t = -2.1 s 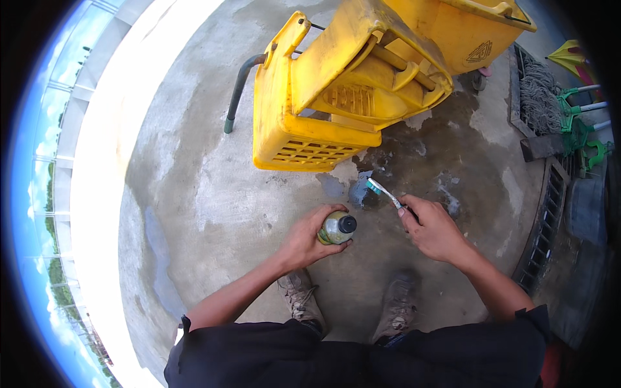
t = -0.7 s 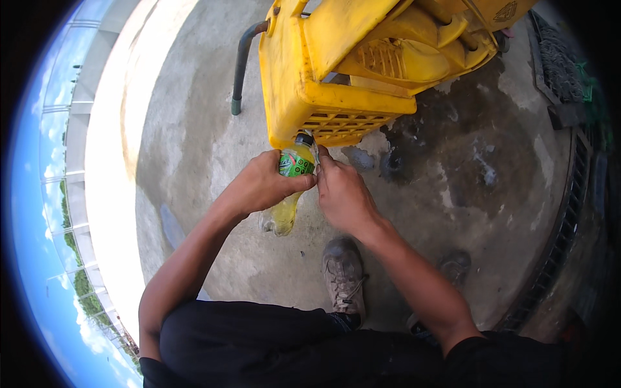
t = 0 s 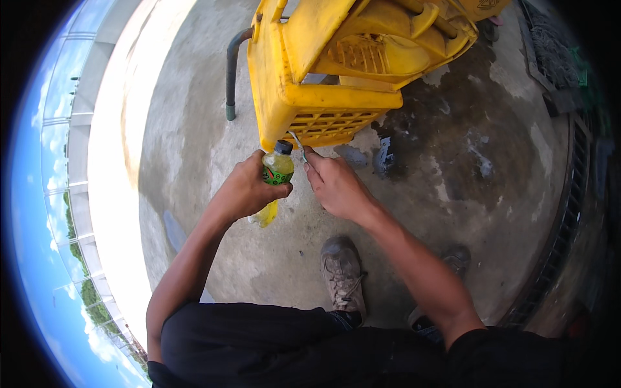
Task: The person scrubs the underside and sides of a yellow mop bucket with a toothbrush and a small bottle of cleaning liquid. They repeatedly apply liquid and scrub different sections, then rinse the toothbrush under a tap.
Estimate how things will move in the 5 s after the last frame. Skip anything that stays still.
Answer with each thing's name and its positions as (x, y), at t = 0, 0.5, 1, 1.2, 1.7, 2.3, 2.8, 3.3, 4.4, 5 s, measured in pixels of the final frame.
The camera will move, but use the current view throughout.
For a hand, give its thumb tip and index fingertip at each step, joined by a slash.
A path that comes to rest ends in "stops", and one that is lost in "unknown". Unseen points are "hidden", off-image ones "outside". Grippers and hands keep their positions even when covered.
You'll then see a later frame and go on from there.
small plastic bottle of yellow liquid with green label and black cap: (273, 178) (275, 178) (281, 175) (278, 176) (273, 172) (272, 175) (271, 175) (279, 173) (298, 173) (314, 183)
white and teal toothbrush: (303, 152) (310, 143) (311, 145) (308, 145) (309, 144) (295, 147) (311, 146) (305, 143) (339, 147) (332, 142)
left hand: (289, 188)/(271, 167) (285, 192)/(266, 168) (290, 188)/(270, 167) (288, 188)/(268, 167) (280, 187)/(260, 164) (278, 191)/(259, 170) (278, 189)/(257, 171) (284, 190)/(264, 167) (306, 188)/(291, 156) (311, 199)/(312, 164)
right hand: (315, 172)/(311, 146) (321, 175)/(324, 137) (321, 175)/(326, 139) (319, 175)/(323, 156) (319, 172)/(322, 142) (306, 172)/(308, 155) (318, 169)/(321, 158) (313, 170)/(318, 138) (350, 162)/(345, 158) (336, 163)/(342, 149)

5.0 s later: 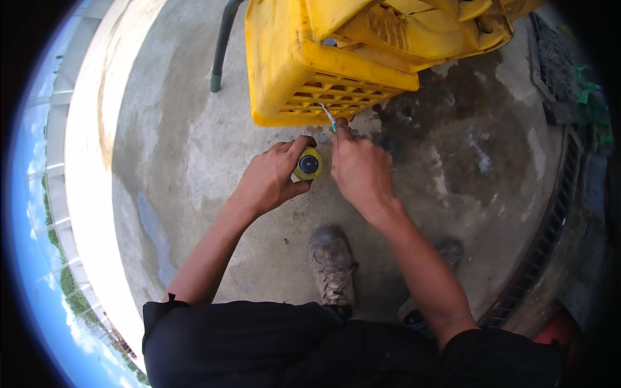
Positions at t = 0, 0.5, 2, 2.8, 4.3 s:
small plastic bottle of yellow liquid with green label and black cap: (308, 165) (310, 160) (297, 164) (296, 160) (295, 153)
white and teal toothbrush: (332, 121) (332, 118) (317, 124) stops
right hand: (335, 144)/(341, 130) (339, 154)/(347, 122) (322, 147)/(327, 126) (312, 140)/(311, 127) (313, 143)/(323, 120)

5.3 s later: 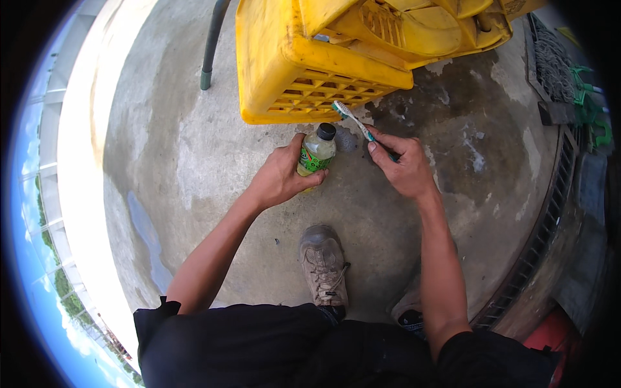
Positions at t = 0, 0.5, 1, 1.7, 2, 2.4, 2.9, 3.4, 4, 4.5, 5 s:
small plastic bottle of yellow liquid with green label and black cap: (315, 155) (344, 153) (350, 148) (327, 156) (327, 155) (304, 152) (309, 163) stops
white and teal toothbrush: (363, 129) (388, 122) (384, 138) (345, 126) (350, 129) (329, 127) (340, 124) (331, 123) (339, 123) (336, 124) (326, 123)
left hand: (323, 173)/(307, 139) (355, 147)/(347, 143) (358, 140)/(360, 138) (340, 147)/(336, 147) (341, 149)/(335, 139) (315, 161)/(305, 136) (319, 179)/(312, 145) (315, 175)/(307, 147) (315, 174)/(302, 145) (314, 176)/(307, 148) (318, 180)/(306, 146)
right hand: (366, 145)/(362, 127) (397, 141)/(391, 126) (388, 148)/(379, 135) (350, 140)/(346, 120) (349, 142)/(342, 121) (336, 146)/(339, 125) (341, 151)/(352, 120) (331, 146)/(334, 136) (335, 139)/(336, 144) (335, 143)/(341, 129) (329, 137)/(325, 132)

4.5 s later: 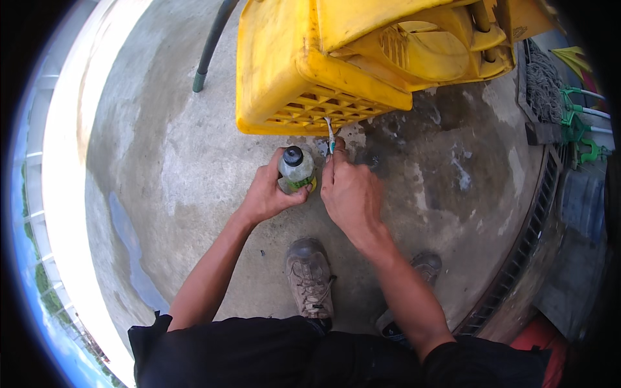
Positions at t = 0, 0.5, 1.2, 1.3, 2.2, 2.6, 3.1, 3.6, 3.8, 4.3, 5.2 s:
white and teal toothbrush: (331, 139) (322, 137) (338, 144) (336, 143) (330, 136) (330, 154) (324, 134) (329, 138) (333, 135) (358, 141) (351, 136)
right hand: (329, 158)/(335, 144) (325, 152)/(320, 146) (330, 154)/(336, 161) (330, 154)/(337, 163) (328, 147)/(326, 163) (321, 146)/(313, 171) (319, 146)/(319, 167) (325, 149)/(330, 166) (326, 147)/(332, 166) (358, 154)/(363, 174) (346, 147)/(355, 163)

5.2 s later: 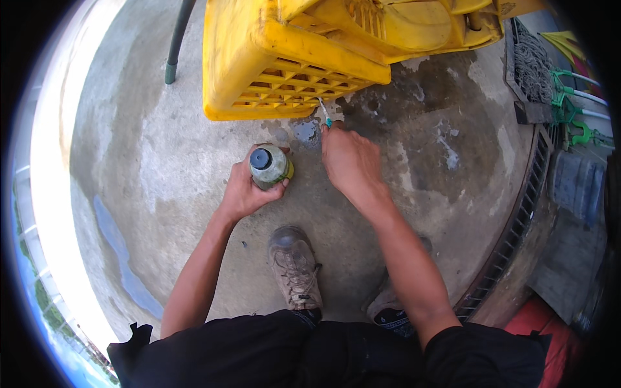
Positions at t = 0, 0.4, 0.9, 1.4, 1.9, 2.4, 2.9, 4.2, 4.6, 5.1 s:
small plastic bottle of yellow liquid with green label and black cap: (270, 167) (270, 167) (268, 169) (252, 164) (259, 158) (279, 175) (306, 187) (284, 173) (287, 185) (290, 187)
white and teal toothbrush: (327, 117) (325, 115) (316, 117) (310, 117) (340, 139) (308, 127) (341, 130) (301, 120) (323, 120) (317, 125)
left hand: (284, 183)/(283, 152) (284, 184)/(284, 153) (282, 185)/(281, 155) (261, 177)/(257, 145) (269, 155)/(265, 133) (301, 177)/(280, 153) (325, 187)/(296, 167) (296, 159)/(267, 141) (318, 186)/(270, 163) (311, 207)/(265, 166)
right hand: (322, 129)/(333, 146) (319, 129)/(330, 144) (308, 128)/(315, 151) (306, 137)/(308, 145) (351, 172)/(354, 171) (316, 148)/(320, 130) (340, 144)/(343, 151) (305, 132)/(308, 129) (318, 132)/(326, 138) (314, 133)/(320, 141)

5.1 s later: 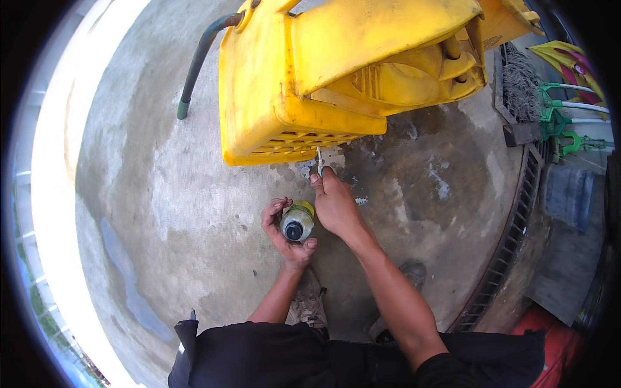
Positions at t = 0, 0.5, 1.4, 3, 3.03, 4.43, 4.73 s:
white and teal toothbrush: (320, 166) (321, 166) (316, 214) hidden hidden hidden hidden
left hand: (317, 242)/(274, 204) (296, 248)/(271, 202) (261, 242)/(253, 223) unknown
right hand: (317, 173)/(323, 179) (317, 173)/(321, 179) (342, 222)/(348, 217) unknown

